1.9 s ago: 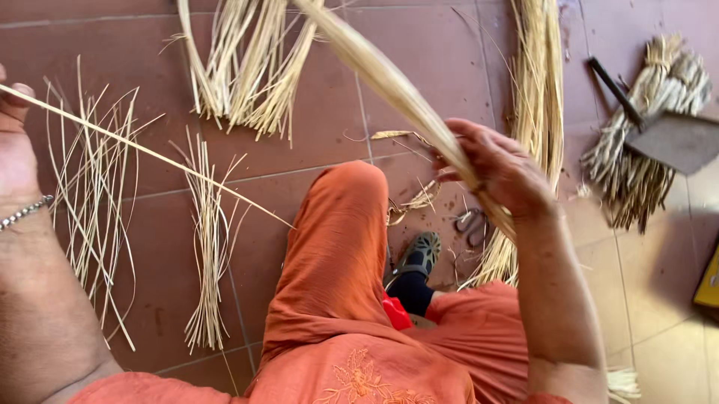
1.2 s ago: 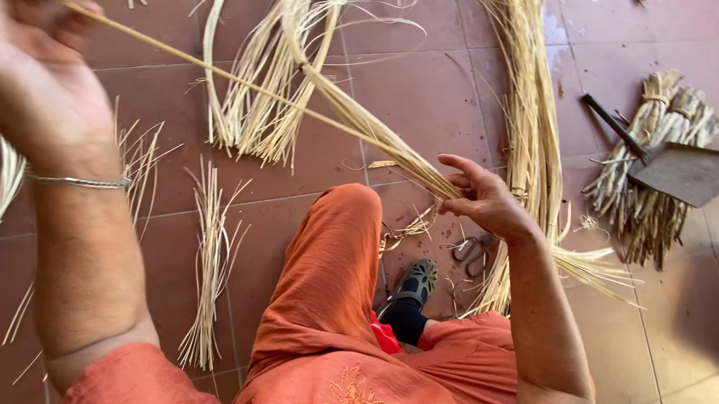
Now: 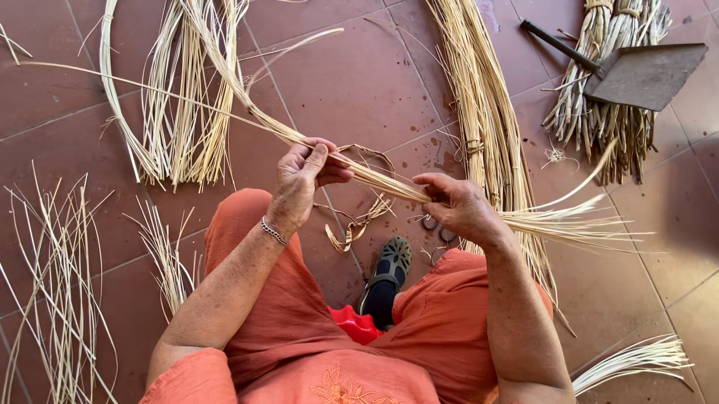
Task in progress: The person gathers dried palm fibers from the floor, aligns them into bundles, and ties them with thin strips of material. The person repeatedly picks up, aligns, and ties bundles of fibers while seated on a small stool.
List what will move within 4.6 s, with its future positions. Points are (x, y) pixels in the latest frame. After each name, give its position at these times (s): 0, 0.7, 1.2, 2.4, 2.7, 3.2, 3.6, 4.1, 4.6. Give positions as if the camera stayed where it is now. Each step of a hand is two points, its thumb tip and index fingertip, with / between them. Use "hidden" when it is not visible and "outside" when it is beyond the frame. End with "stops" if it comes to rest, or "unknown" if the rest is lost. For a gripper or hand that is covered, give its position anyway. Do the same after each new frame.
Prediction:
long tied bundle of palm fibers: (348, 166) (352, 166) (338, 163) (339, 176) (342, 165) (366, 123) (402, 115) (420, 163) (410, 157)
single long palm fiber strand: (213, 110) (220, 133) (218, 122) hidden hidden hidden hidden hidden hidden
left hand: (320, 145)/(332, 148) (314, 152)/(324, 151) (339, 162)/(349, 162) (353, 186)/(360, 191) (384, 186)/(388, 193) (317, 101)/(333, 100) (303, 77)/(317, 73) (390, 120)/(386, 114) (394, 124)/(389, 111)
right hand: (427, 202)/(418, 175) (432, 200)/(419, 176) (417, 204)/(408, 176) (400, 201)/(392, 183) (422, 199)/(412, 183) (487, 194)/(482, 172) (548, 204)/(542, 186) (419, 152)/(411, 117) (306, 197)/(287, 174)

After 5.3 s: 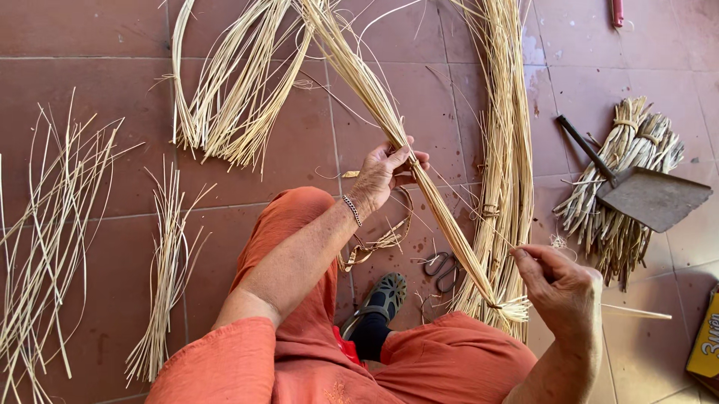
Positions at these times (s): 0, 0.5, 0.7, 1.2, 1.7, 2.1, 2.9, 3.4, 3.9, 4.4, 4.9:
long tied bundle of palm fibers: (438, 205) (439, 211) (438, 209) (439, 210) (440, 209) (443, 201) (444, 203) (443, 201) (442, 193) (429, 181) (428, 184)
left hand: (406, 145)/(413, 143) (406, 148)/(411, 150) (408, 147)/(411, 154) (408, 147)/(411, 154) (407, 147)/(412, 153) (399, 152)/(421, 144) (414, 154)/(418, 145) (407, 157)/(414, 140) (414, 159)/(419, 137) (409, 155)/(415, 142) (419, 173)/(419, 147)
right hand: (519, 253)/(519, 246) (518, 256)/(516, 249) (517, 254)/(515, 248) (509, 254)/(507, 249) (483, 247)/(479, 243) (454, 222)/(455, 219) (462, 216)/(468, 208) (463, 211)/(466, 214) (461, 203)/(463, 209) (434, 200)/(447, 188) (431, 199)/(443, 196)

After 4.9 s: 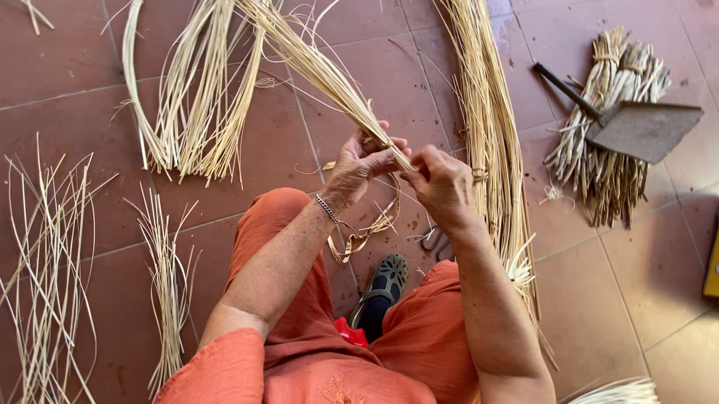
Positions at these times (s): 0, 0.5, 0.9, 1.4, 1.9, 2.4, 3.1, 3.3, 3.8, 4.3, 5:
long tied bundle of palm fibers: (399, 157) (396, 165) (348, 158) (350, 151) (391, 207) (359, 220) (351, 220) (351, 222) (350, 223) (350, 224) (344, 239)
left hand: (387, 148)/(384, 121) (344, 125)/(340, 108) (373, 159)/(380, 167) (323, 125)/(330, 134) (387, 208)/(384, 209) (412, 219)/(412, 222) (406, 214)/(407, 223) (408, 218)/(408, 224) (407, 217)/(407, 227) (409, 221)/(410, 225) (392, 239)/(389, 249)
right hand: (405, 172)/(416, 166) (458, 221)/(459, 206) (405, 191)/(417, 197) (493, 198)/(482, 189) (488, 217)/(498, 197) (451, 220)/(455, 214) (458, 217)/(469, 213) (462, 219)/(468, 221) (473, 221)/(485, 207) (463, 221)/(467, 222) (571, 242)/(576, 247)

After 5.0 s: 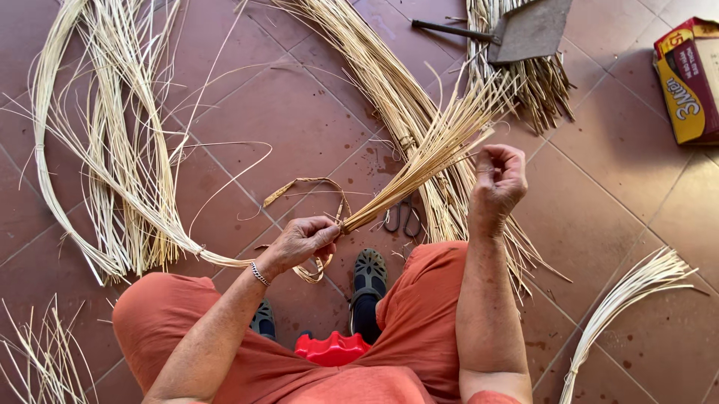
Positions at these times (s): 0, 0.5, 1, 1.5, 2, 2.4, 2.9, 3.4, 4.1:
right hand: (481, 149)/(487, 151) (440, 168)/(447, 168) (389, 187)/(394, 176) (389, 187)/(398, 173) (383, 193)/(387, 189) (422, 177)/(428, 181) (484, 156)/(486, 162) (411, 199)/(410, 195) (486, 161)/(498, 157)

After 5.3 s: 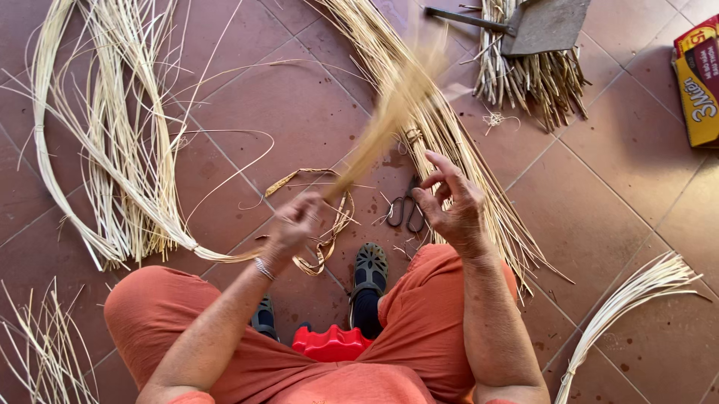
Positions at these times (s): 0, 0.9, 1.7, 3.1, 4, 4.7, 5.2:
long tied bundle of palm fibers: (281, 233) (274, 218) (288, 228) (294, 235) (294, 230) (311, 188) (348, 188)
left hand: (316, 201)/(322, 196) (313, 196)/(319, 207) (343, 178)/(350, 178) (351, 181)/(354, 177) (334, 211)/(344, 206) (277, 172)/(278, 183) (235, 218)/(235, 224)
right hand: (416, 190)/(423, 163) (380, 177)/(382, 153) (374, 182)/(372, 168) (378, 180)/(376, 173) (382, 178)/(378, 165) (461, 137)/(468, 128) (515, 130)/(511, 131)

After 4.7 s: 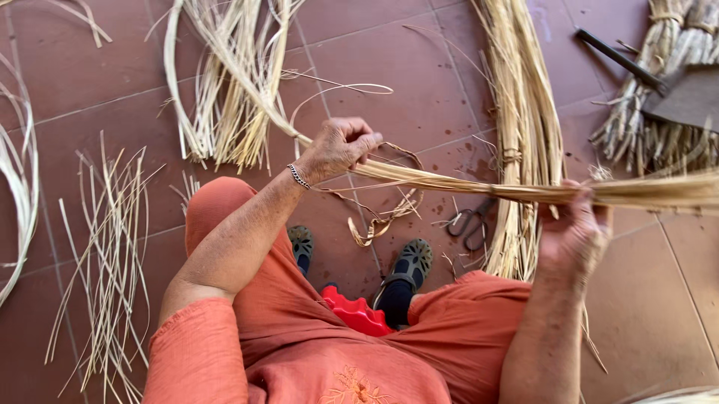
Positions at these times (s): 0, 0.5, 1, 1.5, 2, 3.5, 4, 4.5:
long tied bundle of palm fibers: (404, 175) (426, 186) (438, 202) (421, 201) (406, 230) (386, 251) stops
left hand: (382, 146)/(375, 156) (308, 168)/(306, 173) (316, 130)/(314, 133) (311, 111)/(301, 102) (493, 232)/(498, 214) (465, 236)/(460, 244) (460, 259)/(451, 266) (459, 253)/(452, 253)
right hand: (586, 190)/(596, 185) (643, 206)/(636, 206) (677, 238)/(666, 235) (681, 235)/(655, 233) (555, 208)/(563, 197) (594, 226)/(599, 224) (622, 237)/(628, 242) (582, 232)/(628, 234)

